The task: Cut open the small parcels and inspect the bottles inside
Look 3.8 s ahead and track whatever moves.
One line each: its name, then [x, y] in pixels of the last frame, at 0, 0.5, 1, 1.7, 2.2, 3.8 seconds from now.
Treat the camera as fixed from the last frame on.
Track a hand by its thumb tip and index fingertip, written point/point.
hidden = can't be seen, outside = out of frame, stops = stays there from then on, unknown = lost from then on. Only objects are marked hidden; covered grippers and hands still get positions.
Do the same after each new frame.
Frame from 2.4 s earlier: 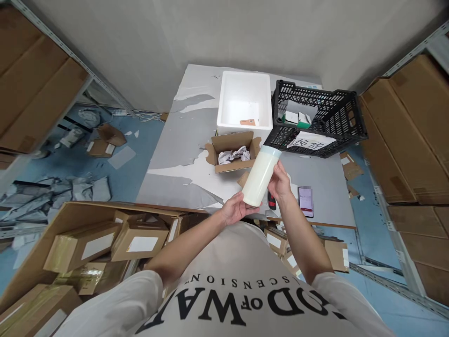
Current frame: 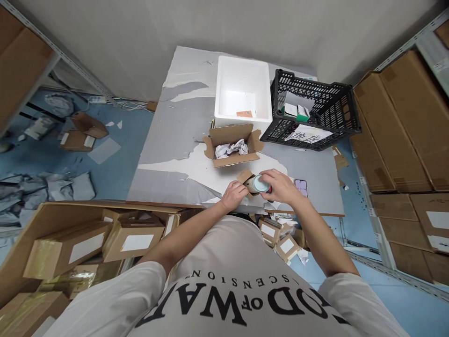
cream bottle with light blue cap: [258, 184] [249, 182] [249, 182] [250, 180] hidden hidden
left hand: [246, 192]/[248, 198] [246, 192]/[248, 197] [245, 190]/[247, 193] [250, 188]/[238, 172] [250, 188]/[252, 180] [228, 175]/[228, 163]
right hand: [263, 193]/[259, 183] [255, 191]/[251, 185] [253, 190]/[251, 182] [258, 181]/[256, 173] [258, 188]/[255, 181] unknown

